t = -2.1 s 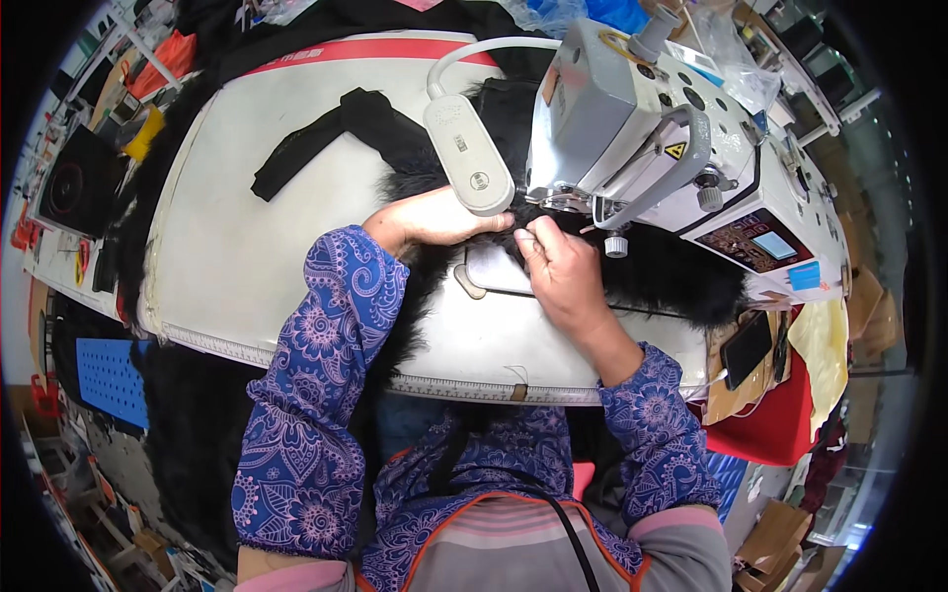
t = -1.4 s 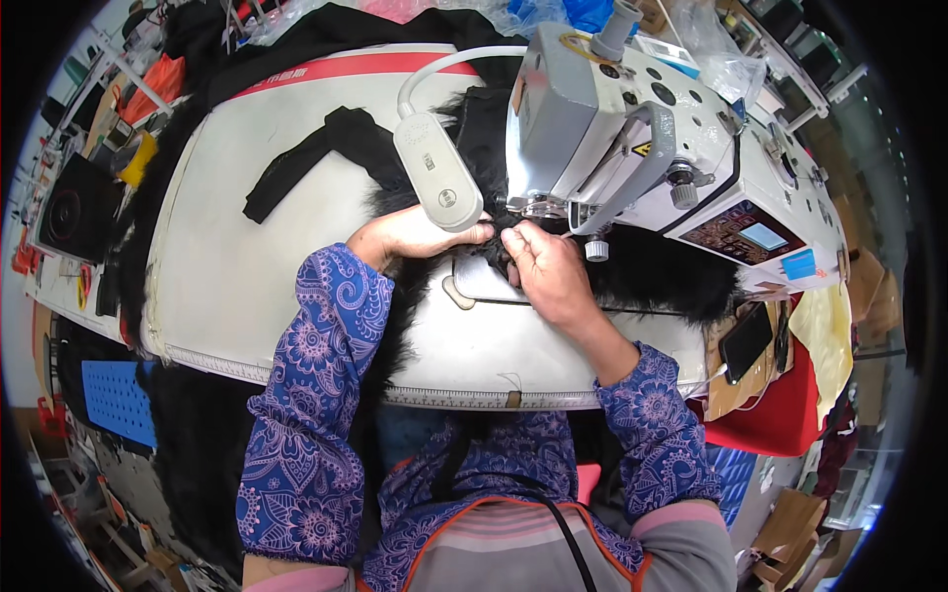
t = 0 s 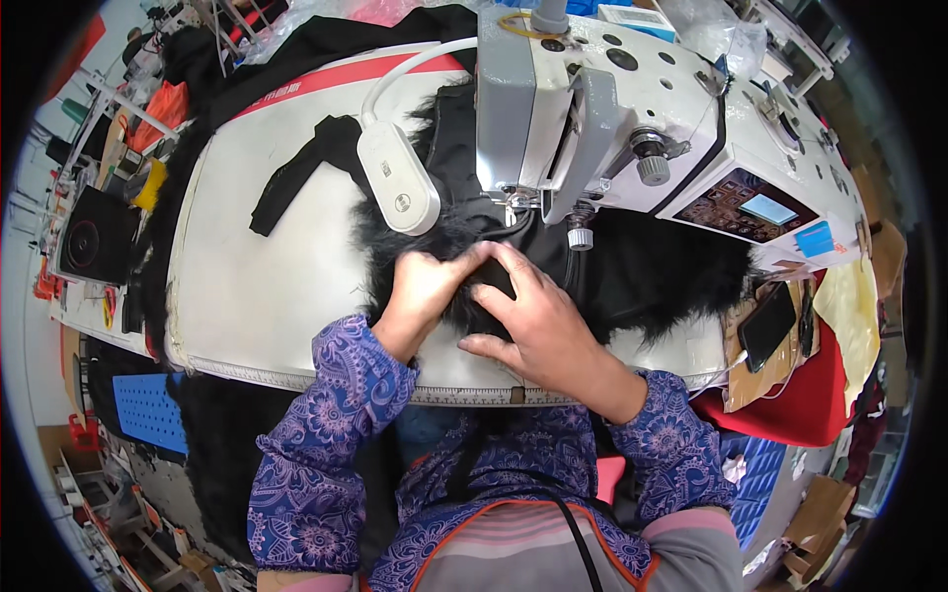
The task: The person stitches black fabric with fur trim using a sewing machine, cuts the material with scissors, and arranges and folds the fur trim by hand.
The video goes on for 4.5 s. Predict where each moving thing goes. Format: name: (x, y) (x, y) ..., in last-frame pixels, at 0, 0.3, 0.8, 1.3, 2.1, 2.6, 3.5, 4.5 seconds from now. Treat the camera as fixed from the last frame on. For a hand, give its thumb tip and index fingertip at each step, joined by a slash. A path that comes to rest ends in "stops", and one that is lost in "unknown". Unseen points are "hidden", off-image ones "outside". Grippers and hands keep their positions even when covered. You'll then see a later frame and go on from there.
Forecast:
left hand: (474, 240)/(478, 236) (457, 221)/(465, 215) (455, 223)/(469, 215) (453, 224)/(464, 214) (470, 234)/(478, 229) (467, 240)/(475, 232) (468, 253)/(468, 240) (414, 370)/(411, 364)
right hand: (470, 346)/(473, 287) (483, 351)/(486, 281) (476, 347)/(484, 296) (497, 251)/(499, 238) (510, 249)/(522, 243) (516, 242)/(518, 236) (501, 251)/(506, 244) (497, 271)/(505, 267)

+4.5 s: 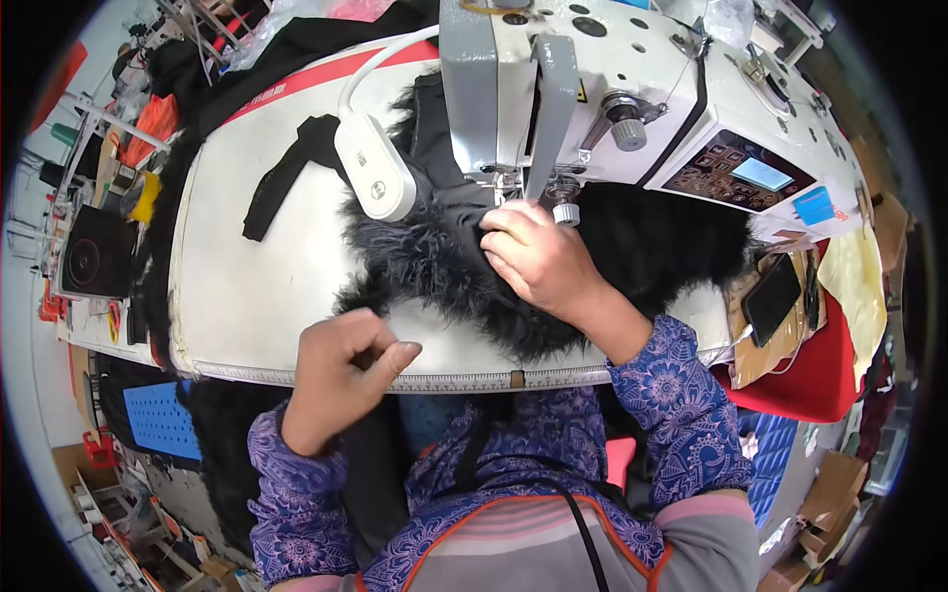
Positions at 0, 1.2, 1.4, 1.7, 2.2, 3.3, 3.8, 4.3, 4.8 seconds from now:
black fur-trimmed garment: (539, 252) (534, 240) (537, 235) (541, 240) (541, 238) (541, 233) (544, 242) (539, 255) (543, 254)
black-handled tailor's scissors: (810, 292) (810, 292) (810, 292) (810, 292) (810, 292) (810, 292) (810, 292) (810, 292) (805, 271)
left hand: (408, 361)/(406, 354) (466, 222)/(452, 228) (446, 201)/(450, 198) (470, 201)/(467, 197) (461, 202)/(473, 201) (471, 206)/(473, 208) (472, 206)/(467, 217) (444, 205)/(442, 202) (445, 201)/(436, 197)
right hand: (484, 255)/(493, 250) (482, 304)/(481, 285) (476, 290)/(484, 275) (493, 235)/(494, 223) (494, 225)/(493, 210) (486, 247)/(491, 240) (499, 219)/(507, 212) (740, 277)/(747, 276) (800, 291)/(807, 295)

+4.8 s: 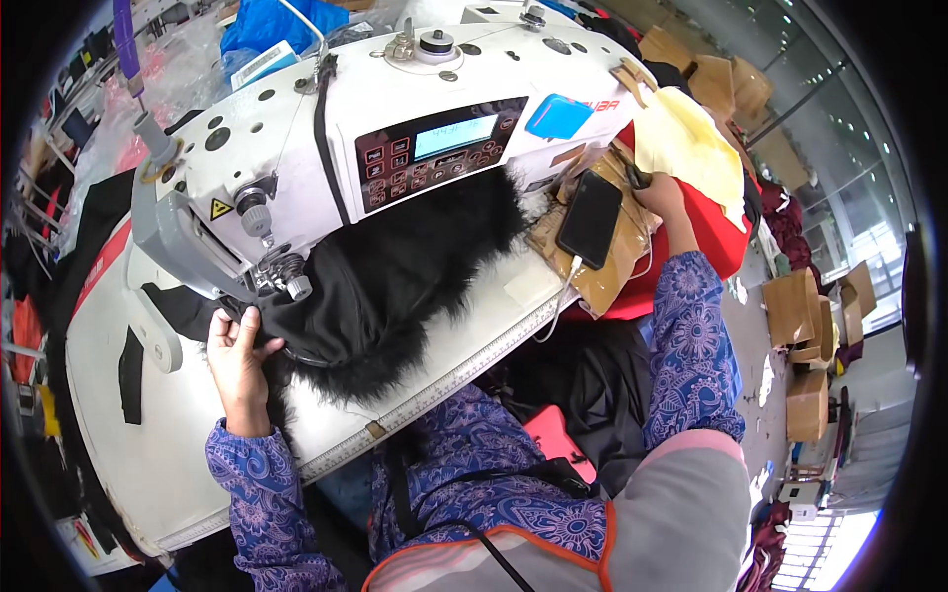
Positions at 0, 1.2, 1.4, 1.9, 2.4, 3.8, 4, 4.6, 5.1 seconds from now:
black fur-trimmed garment: (353, 308) (351, 315) (353, 315) (354, 315) (351, 292) (331, 293) (332, 291) (340, 287) (326, 292)
black-handled tailor's scissors: (633, 172) (385, 283) (381, 284) (379, 282) (427, 295) (609, 186) stops
left hand: (251, 307)/(244, 307) (261, 301)/(256, 310) (259, 302)/(258, 306) (260, 302)/(259, 305) (268, 298)/(263, 304) (271, 364)/(264, 342) (282, 353)/(283, 330) (302, 328)/(293, 289) (287, 341)/(297, 339)
right hand: (636, 192)/(646, 191) (453, 315)/(447, 277) (454, 313)/(444, 277) (451, 314)/(445, 277) (481, 325)/(491, 288) (338, 343)/(312, 331) (334, 338)/(313, 322) (309, 311)/(321, 275) (307, 320)/(302, 304)

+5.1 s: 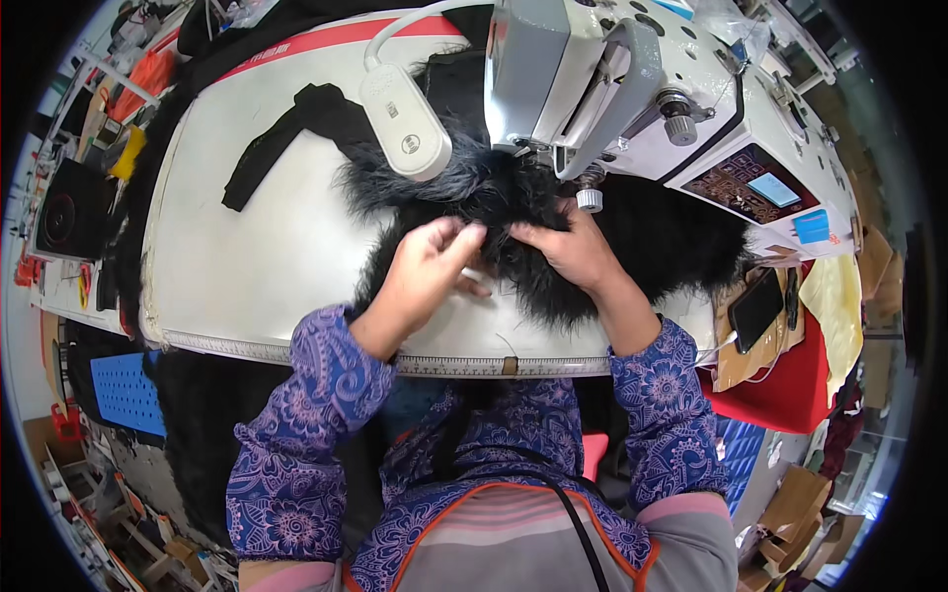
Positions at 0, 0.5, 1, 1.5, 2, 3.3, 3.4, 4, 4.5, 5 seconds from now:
black fur-trimmed garment: (545, 215) (537, 221) (535, 223) (541, 229) (544, 219) (543, 232) stops
left hand: (481, 232)/(486, 236) (487, 231)/(493, 226) (493, 229)/(498, 224) (462, 209)/(461, 198) (468, 191)/(457, 172) (461, 192)/(454, 167) (458, 190)/(453, 170) (472, 185)/(465, 164) (464, 190)/(460, 171) (464, 184)/(458, 169)
right hand: (510, 225)/(507, 208) (497, 226)/(501, 198) (510, 235)/(505, 198) (470, 320)/(472, 287) (478, 272)/(482, 239) (498, 211)/(499, 193) (493, 205)/(498, 192) (485, 202)/(488, 194) (490, 207)/(488, 198) (494, 205)/(489, 199)

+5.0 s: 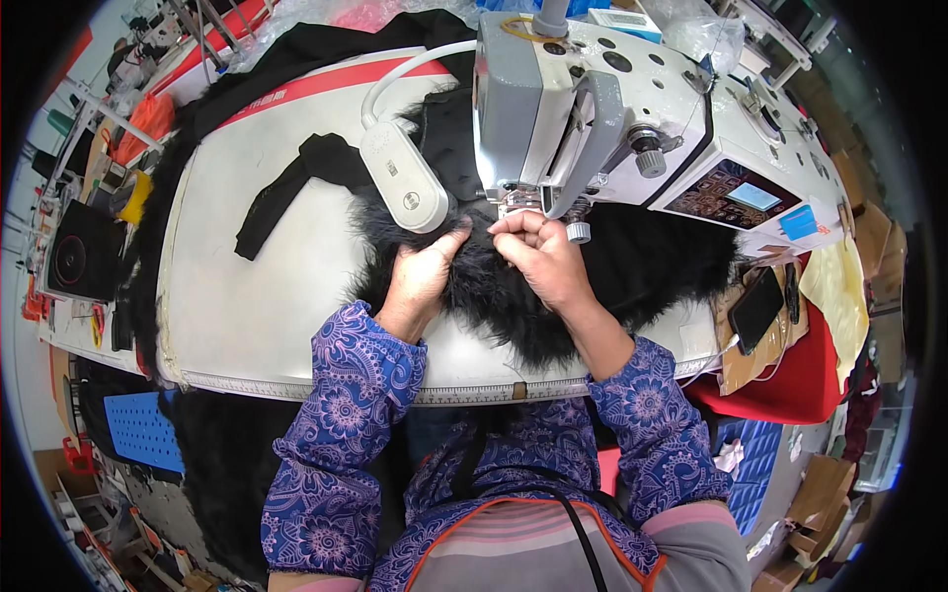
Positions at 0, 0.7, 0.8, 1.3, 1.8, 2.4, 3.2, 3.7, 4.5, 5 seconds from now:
left hand: (463, 222)/(456, 207) (471, 229)/(466, 209) (474, 231)/(469, 213) (477, 231)/(472, 215) (479, 233)/(475, 214) (480, 235)/(478, 221) (475, 233)/(475, 220) (459, 230)/(462, 213) (436, 316)/(476, 259) (446, 298)/(481, 254)
right hand: (493, 239)/(488, 234) (502, 240)/(504, 229) (502, 242)/(503, 232) (507, 241)/(514, 238) (504, 243)/(510, 236) (509, 243)/(516, 239) (509, 252)/(507, 238) (506, 246)/(500, 223) (498, 333)/(501, 290) (509, 321)/(523, 260)

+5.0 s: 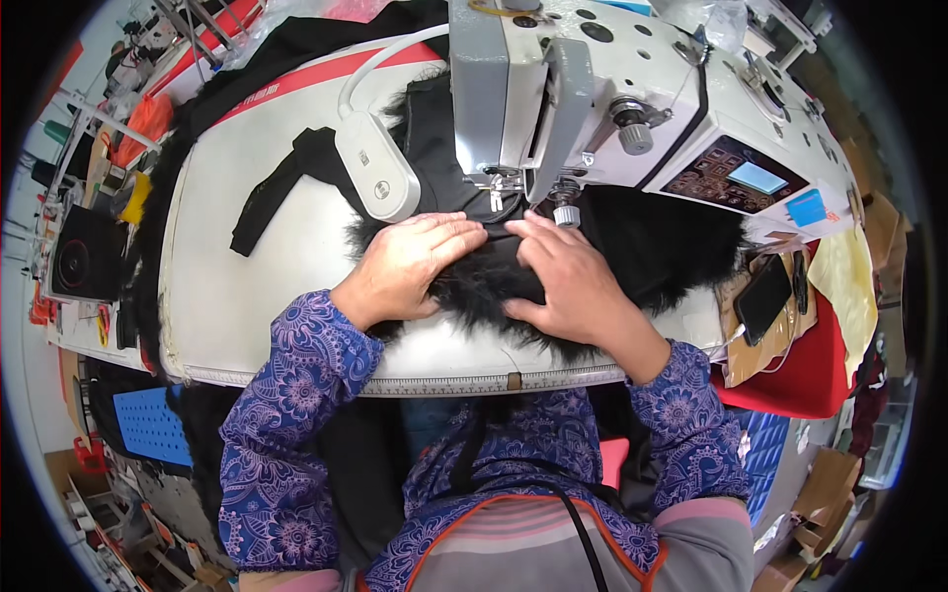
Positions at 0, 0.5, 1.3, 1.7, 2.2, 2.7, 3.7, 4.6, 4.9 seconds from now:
black fur-trimmed garment: (541, 249) (529, 251) (523, 250) (521, 246) (526, 247) (526, 229) (513, 244) (511, 277) (510, 289)
left hand: (442, 286)/(476, 241) (434, 288)/(468, 247) (461, 260)/(477, 246) (480, 268)/(491, 242) (484, 259)/(500, 247) (483, 252)/(499, 232) (474, 285)/(492, 268) (455, 278)/(476, 248) (461, 300)/(480, 250)
right hand: (506, 309)/(519, 247) (524, 284)/(521, 224) (536, 270)/(520, 251) (538, 277)/(530, 247) (522, 277)/(514, 246) (508, 254)/(497, 246) (532, 296)/(521, 265) (459, 255)/(473, 246) (455, 259)/(466, 253)

